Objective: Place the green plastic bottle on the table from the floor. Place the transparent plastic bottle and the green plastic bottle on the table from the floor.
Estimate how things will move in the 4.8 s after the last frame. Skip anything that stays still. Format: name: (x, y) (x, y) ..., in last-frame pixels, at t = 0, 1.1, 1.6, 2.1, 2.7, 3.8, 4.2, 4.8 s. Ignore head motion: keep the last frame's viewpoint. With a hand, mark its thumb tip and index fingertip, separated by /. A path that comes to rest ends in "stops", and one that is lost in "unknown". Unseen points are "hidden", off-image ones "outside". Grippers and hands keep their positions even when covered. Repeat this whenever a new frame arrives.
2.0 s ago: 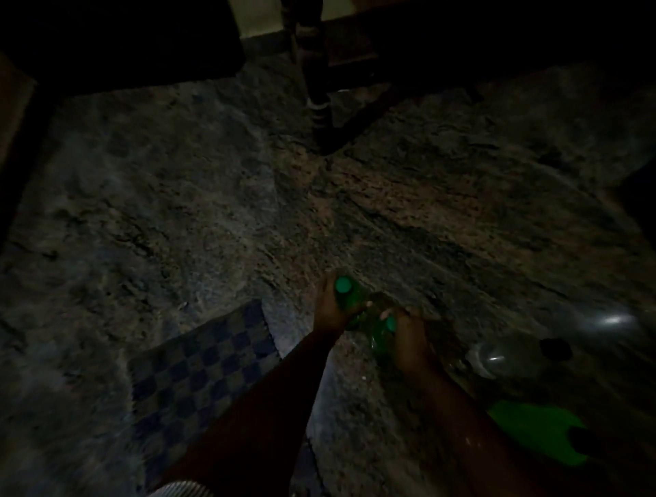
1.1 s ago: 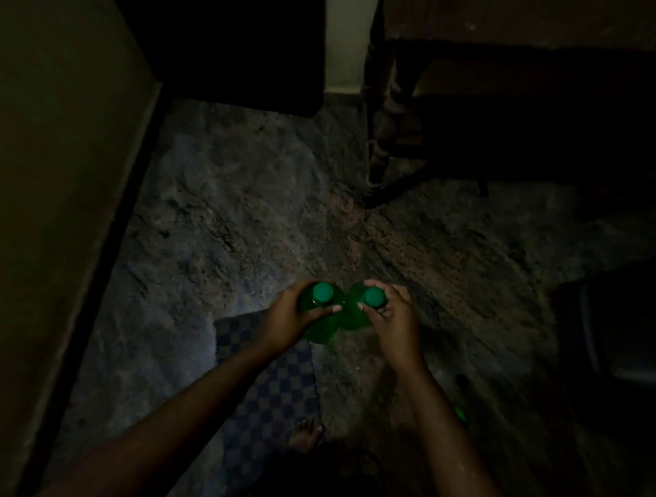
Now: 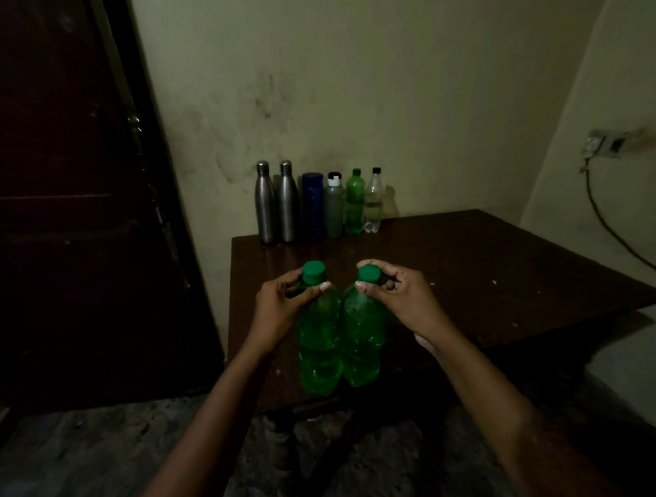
green plastic bottle with green cap: (319, 330) (285, 221) stops
green plastic bottle with green cap: (364, 328) (305, 220) (304, 218) (309, 220) stops
left hand: (324, 289)/(321, 269) (290, 191)/(282, 189) (282, 192)/(275, 187) (266, 244)/(268, 241) (244, 452)/(257, 429) unknown
right hand: (355, 287)/(354, 265) (299, 189)/(300, 184) (304, 190)/(307, 184) (300, 244)/(301, 243) (319, 459)/(324, 440) unknown

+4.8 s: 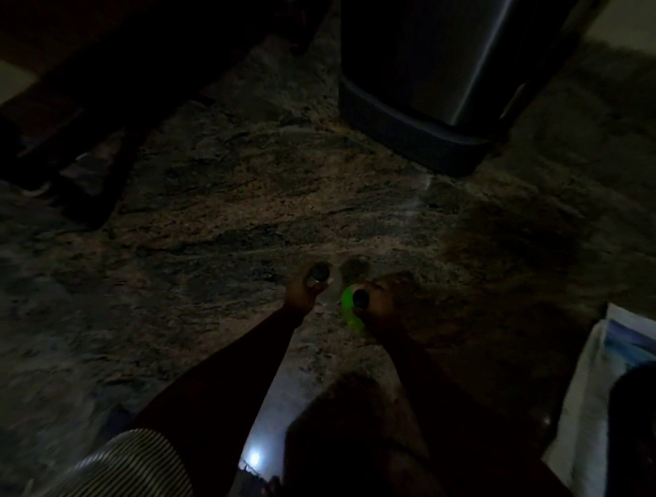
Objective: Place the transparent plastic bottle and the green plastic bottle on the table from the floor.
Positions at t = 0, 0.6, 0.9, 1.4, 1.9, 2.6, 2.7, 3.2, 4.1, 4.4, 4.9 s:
transparent plastic bottle with black cap: (323, 285) hidden hidden hidden hidden outside outside outside outside outside outside
bright green bottle with black cap: (354, 305) hidden hidden hidden hidden outside outside outside outside outside outside

